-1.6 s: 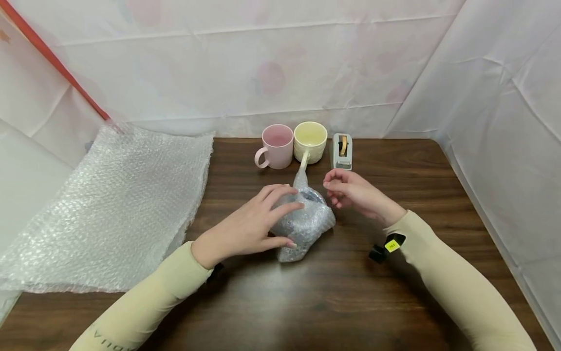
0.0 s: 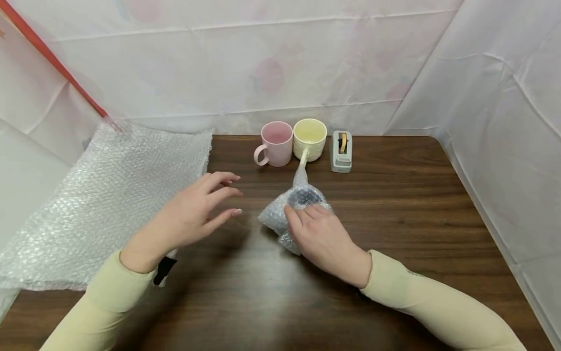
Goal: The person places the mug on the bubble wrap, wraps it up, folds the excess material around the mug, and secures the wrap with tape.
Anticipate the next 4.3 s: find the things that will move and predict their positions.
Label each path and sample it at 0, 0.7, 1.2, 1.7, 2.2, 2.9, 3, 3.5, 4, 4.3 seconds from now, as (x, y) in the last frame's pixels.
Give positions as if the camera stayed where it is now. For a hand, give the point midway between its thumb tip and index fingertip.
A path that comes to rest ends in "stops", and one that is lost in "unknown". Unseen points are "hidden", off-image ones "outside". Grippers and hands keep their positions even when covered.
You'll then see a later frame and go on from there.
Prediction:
bubble-wrapped dark blue mug: (296, 213) (344, 195) (387, 187) (415, 179) (420, 177) (431, 173) (430, 179) stops
bubble wrap sheet: (119, 208) (119, 208) (119, 208) (119, 208) (121, 203) (119, 203) (117, 201) (125, 169) (181, 161) hidden
left hand: (231, 205) (189, 204) (185, 204) (179, 201) (178, 218) (170, 219) (166, 213) (148, 189) (184, 197) unknown
right hand: (283, 216) (334, 199) (381, 190) (413, 179) (416, 177) (389, 189) (379, 195) (358, 208) (349, 208) unknown

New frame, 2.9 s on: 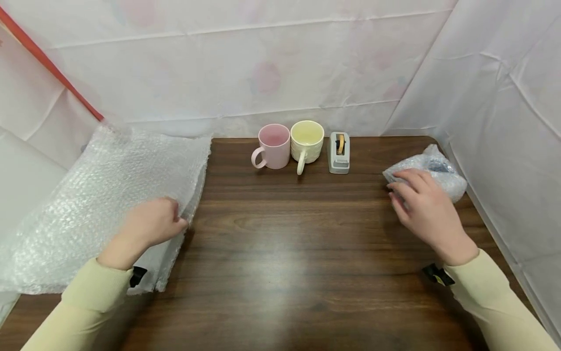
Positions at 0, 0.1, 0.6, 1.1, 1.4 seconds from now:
bubble wrap sheet: (116, 207) (114, 205) (120, 174) (171, 165) hidden
left hand: (168, 222) (164, 217) (145, 193) (180, 200) unknown
right hand: (385, 189) (376, 196) (355, 209) (346, 209) unknown

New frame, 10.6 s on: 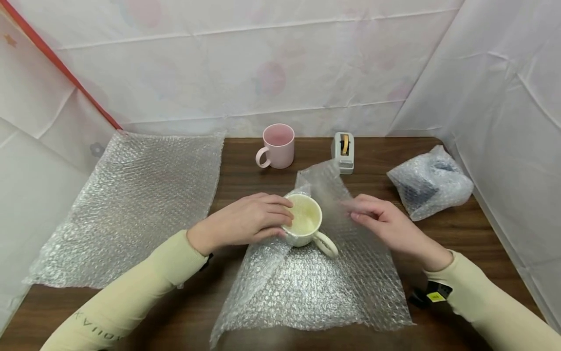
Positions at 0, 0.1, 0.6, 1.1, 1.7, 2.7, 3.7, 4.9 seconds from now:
bubble wrap sheet: (314, 261) (313, 261) (308, 265) (307, 265) (302, 265) (286, 259) stops
left hand: (281, 232) (282, 231) (278, 217) (285, 236) (288, 235) (289, 232) (298, 236) (262, 239)
right hand: (339, 210) (334, 215) (315, 238) (324, 232) (341, 280) (320, 242) (310, 212) (308, 234)

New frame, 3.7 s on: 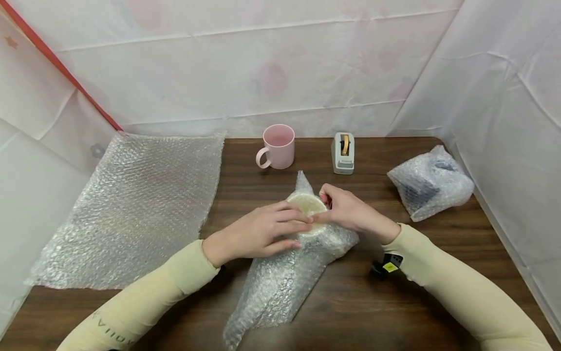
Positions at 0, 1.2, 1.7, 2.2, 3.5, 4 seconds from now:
bubble wrap sheet: (291, 258) (289, 259) (290, 259) (290, 258) (310, 231) (310, 230)
left hand: (298, 237) (262, 239) (244, 289) (246, 296) (287, 200) (289, 202)
right hand: (311, 212) (309, 234) (308, 234) (308, 234) (316, 219) (310, 231)

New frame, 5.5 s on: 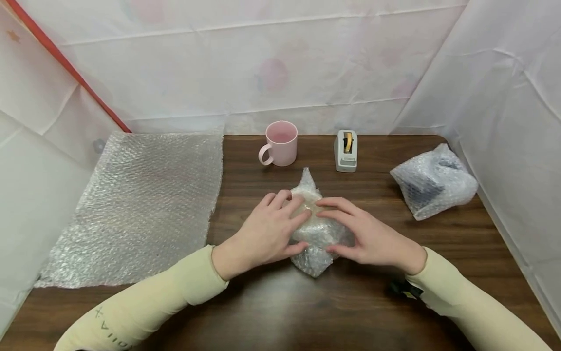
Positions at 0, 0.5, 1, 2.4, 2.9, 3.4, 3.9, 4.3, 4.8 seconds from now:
bubble wrap sheet: (314, 231) (315, 231) (318, 233) (304, 224) (305, 226) (301, 222) (303, 220) (296, 217) (303, 224)
left hand: (301, 231) (302, 234) (302, 234) (283, 199) (286, 221) (291, 221) (285, 207) (252, 192) (284, 199)
right hand: (314, 233) (314, 231) (322, 216) (309, 241) (314, 232) stops

